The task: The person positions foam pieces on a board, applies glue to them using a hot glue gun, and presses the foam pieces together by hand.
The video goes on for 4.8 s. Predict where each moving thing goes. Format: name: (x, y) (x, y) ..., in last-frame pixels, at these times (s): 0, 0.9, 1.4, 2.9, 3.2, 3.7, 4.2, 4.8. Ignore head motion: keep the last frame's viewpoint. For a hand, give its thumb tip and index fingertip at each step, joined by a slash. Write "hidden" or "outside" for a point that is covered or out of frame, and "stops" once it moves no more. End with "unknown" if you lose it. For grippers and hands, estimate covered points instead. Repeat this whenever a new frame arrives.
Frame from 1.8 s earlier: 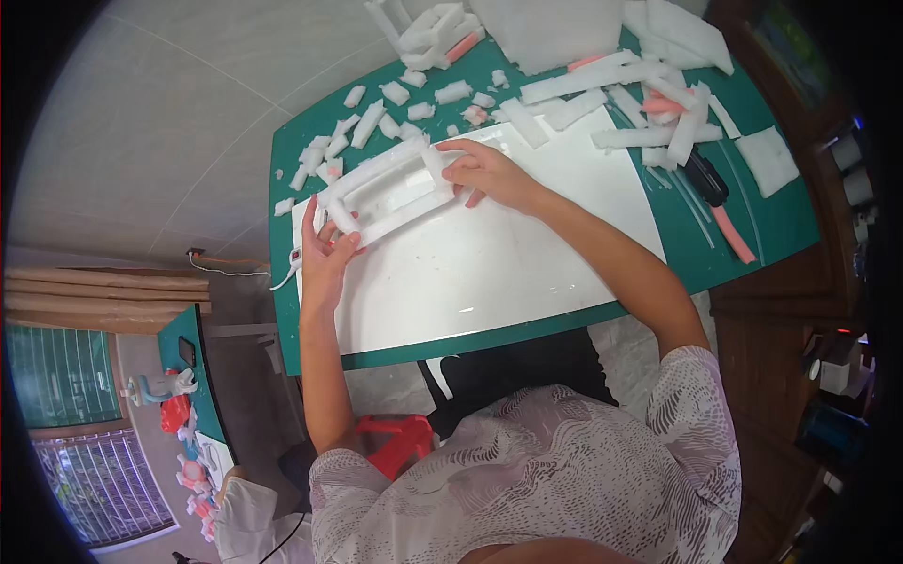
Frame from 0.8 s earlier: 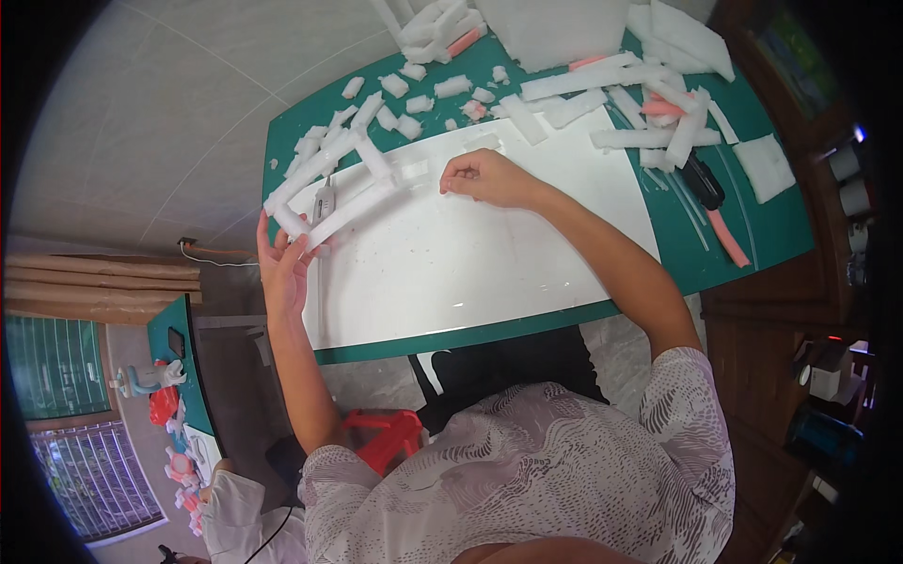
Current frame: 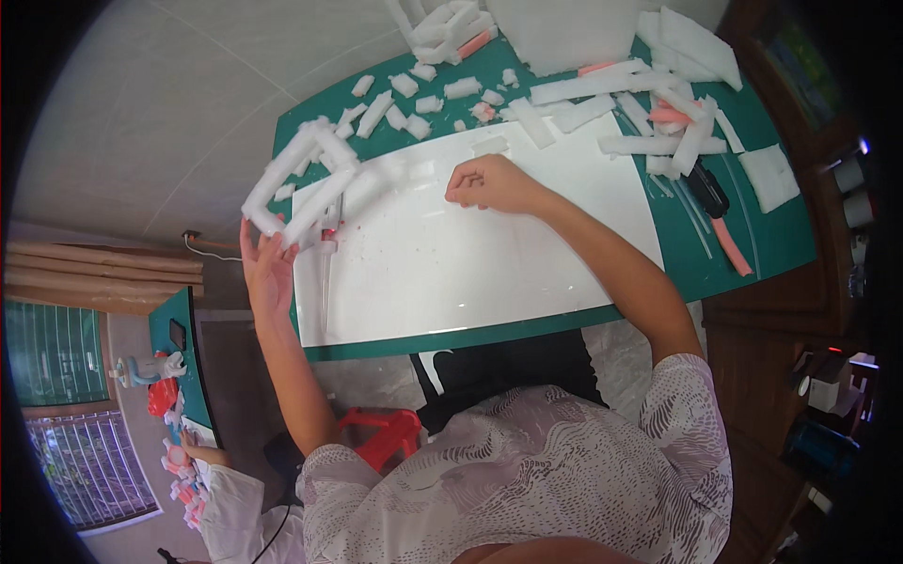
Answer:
rectangular white foam frame: (301, 183) (421, 12) (438, 17) stops
left hand: (277, 235)/(248, 216) (381, 24)/(338, 35) (423, 158)/(424, 147) (450, 208)/(451, 178) (451, 208)/(452, 177) (446, 216)/(446, 183) (449, 209)/(451, 178) (443, 213)/(447, 185)

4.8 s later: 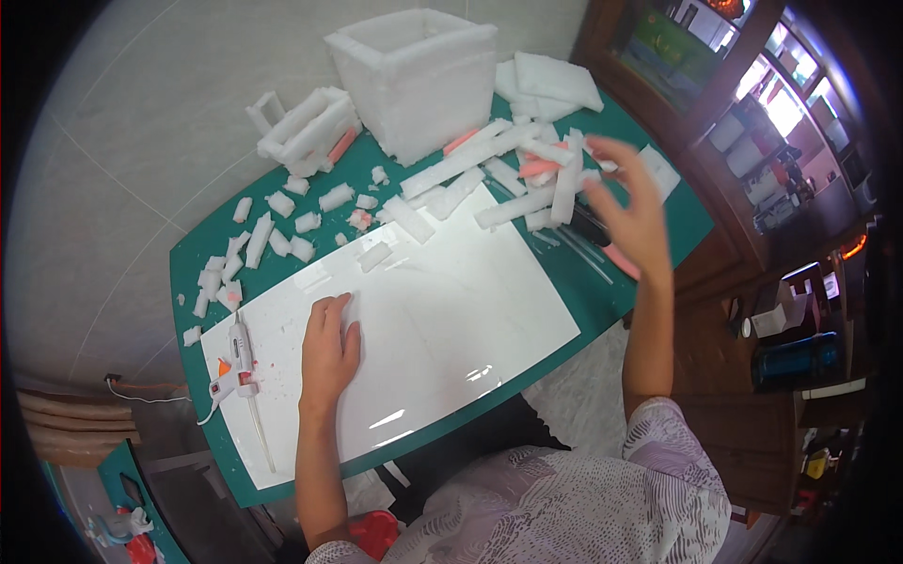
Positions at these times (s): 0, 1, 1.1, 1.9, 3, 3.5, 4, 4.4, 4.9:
long white foam strip: (569, 178) (392, 258) (393, 266) (419, 272) (430, 293) (426, 291) (425, 287) (424, 298) (427, 295)
long white foam strip: (538, 200) (538, 200) (538, 200) (477, 208) (423, 279) stops
left hand: (351, 326)/(347, 298) (368, 327)/(365, 300) (371, 328)/(368, 301) (375, 333)/(360, 293) (369, 326)/(360, 298) (370, 327)/(355, 293) (361, 312)/(348, 292) (360, 310)/(352, 291) (375, 326)/(363, 293)
right hand: (588, 190)/(590, 144) (427, 368)/(402, 361) (432, 357)/(409, 346) (502, 219)/(494, 191) (498, 281)/(480, 237) (497, 276)/(487, 244) (493, 262)/(485, 237) (487, 279)/(469, 229) (491, 287)/(469, 249)

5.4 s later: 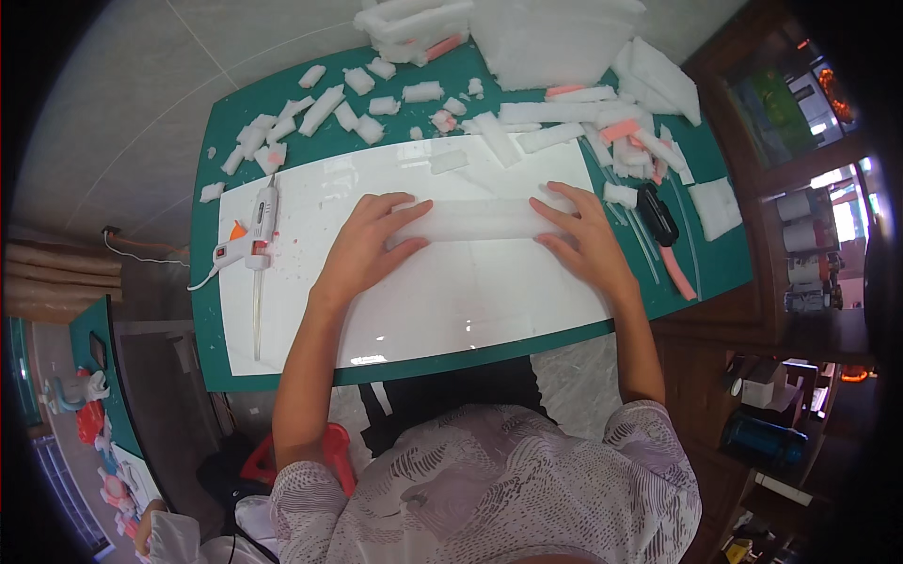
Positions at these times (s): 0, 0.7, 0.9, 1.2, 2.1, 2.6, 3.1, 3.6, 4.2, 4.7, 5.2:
long white foam strip: (480, 226) (481, 224) (483, 226) (481, 226) (498, 225) (473, 200) (469, 212) (469, 216) (466, 218) (438, 181) (427, 173)
long white foam strip: (480, 210) (481, 210) (483, 210) (481, 211) (499, 209) (472, 185) (468, 198) (470, 203) (466, 205) (435, 166) (424, 156)
small white foam block: (384, 106) (384, 106) (384, 106) (384, 106) (384, 106) (384, 106) (396, 103) (404, 94) (467, 113) (495, 154) (463, 185)
left hand: (419, 245)/(426, 207) (421, 243)/(426, 199) (420, 243)/(421, 197) (418, 242)/(418, 199) (429, 231)/(429, 206) (403, 214)/(399, 196) (402, 223)/(399, 202) (397, 226)/(395, 206) (394, 230)/(391, 207) (383, 210)/(375, 183) (391, 211)/(382, 184)
right hand: (545, 243)/(535, 205) (544, 240)/(537, 203) (545, 241)/(547, 196) (544, 241)/(545, 202) (565, 260)/(575, 220) (527, 219)/(523, 186) (405, 112)/(393, 92) (422, 90)/(406, 80) (476, 128)/(464, 98) (498, 170)/(490, 135) (467, 197)/(462, 168)

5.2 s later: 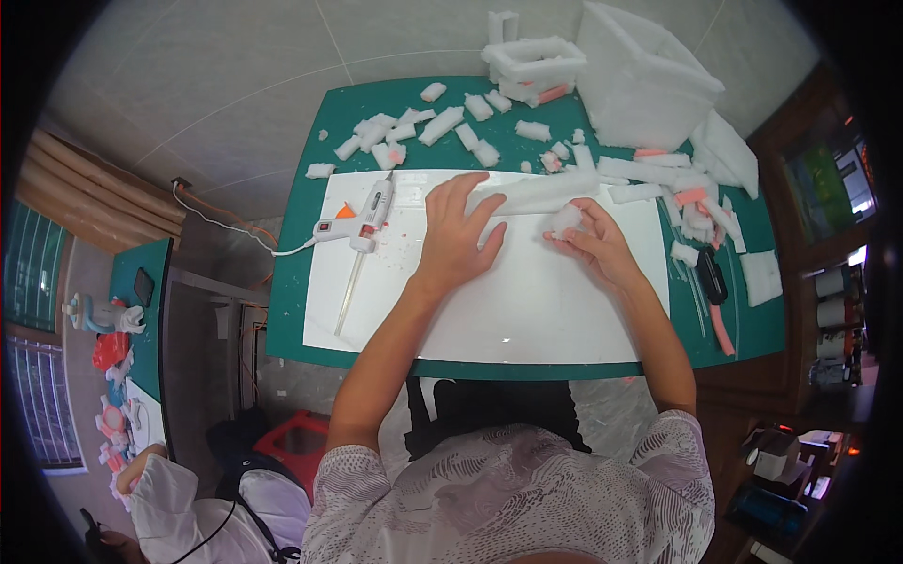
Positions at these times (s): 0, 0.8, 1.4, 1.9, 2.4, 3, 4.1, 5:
small white foam block: (564, 220) (551, 239) (544, 248) (544, 247) (549, 246) (553, 240) (537, 247) (540, 250)
small white foam block with pink patch: (388, 154) (388, 154) (388, 154) (388, 154) (388, 154) (391, 153) (524, 244) (525, 256)
left hand: (500, 228)/(501, 202) (529, 251)/(528, 239) (527, 256)/(524, 248) (514, 247)/(508, 245) (385, 134)/(377, 131) (391, 155)/(393, 142) (513, 258)/(508, 224) (517, 275)/(522, 238)
right hand: (566, 231)/(564, 205) (542, 252)/(553, 237) (541, 258)/(536, 233) (538, 258)/(532, 233) (546, 253)/(539, 231) (553, 246)/(547, 224) (541, 258)/(531, 236) (542, 266)/(530, 229)

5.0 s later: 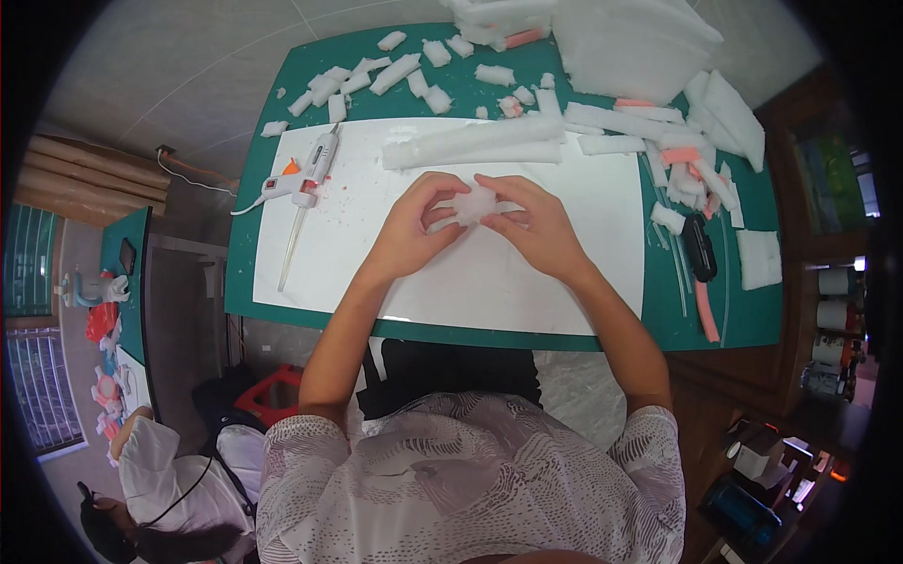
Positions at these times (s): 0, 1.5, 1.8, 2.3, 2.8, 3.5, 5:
small white foam block: (481, 203) (471, 214) (465, 209) (486, 201) (494, 188) (517, 169) (510, 175)
small white foam block with pink patch: (466, 209) (456, 214) (447, 210) (465, 203) (480, 186) (506, 165) (494, 170)
white hot glue gun: (320, 158) (320, 158) (320, 158) (320, 158) (315, 162) (388, 185) (450, 210)
left hand: (461, 230)/(466, 190) (464, 234)/(462, 197) (464, 222)/(452, 193) (448, 223)/(440, 190) (279, 200)/(295, 166) (362, 199)/(366, 164) (402, 212)/(422, 185)
right hand: (489, 221)/(474, 180) (481, 236)/(485, 222) (476, 237)/(478, 207) (485, 224)/(492, 188) (491, 207)/(503, 174) (505, 187)/(527, 162) (501, 188)/(503, 164)

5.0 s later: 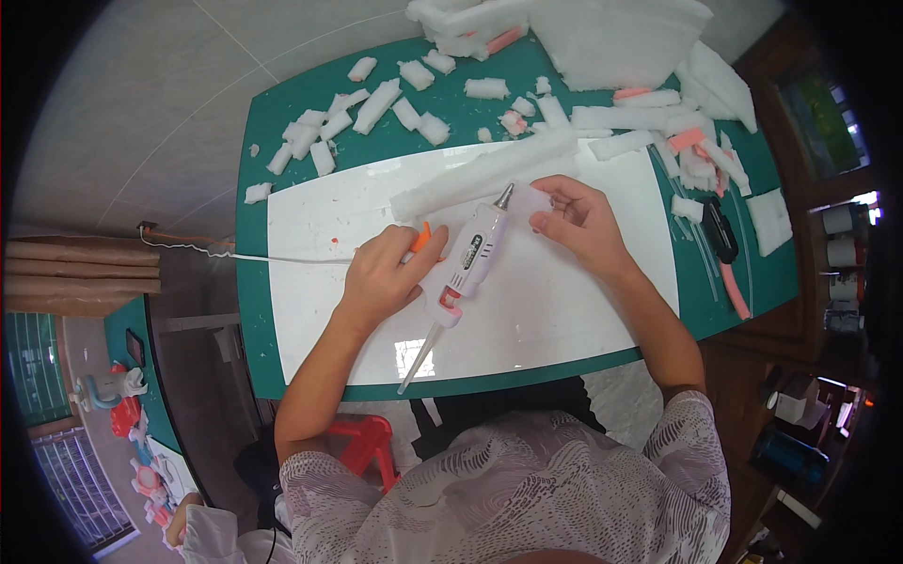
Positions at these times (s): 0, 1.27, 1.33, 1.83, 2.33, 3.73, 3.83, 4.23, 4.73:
right hand: (528, 221)/(523, 192) (531, 225)/(523, 193) (532, 225)/(524, 193) (536, 221)/(540, 178) (534, 230)/(531, 185) (537, 236)/(525, 196) (536, 232)/(521, 197) stops

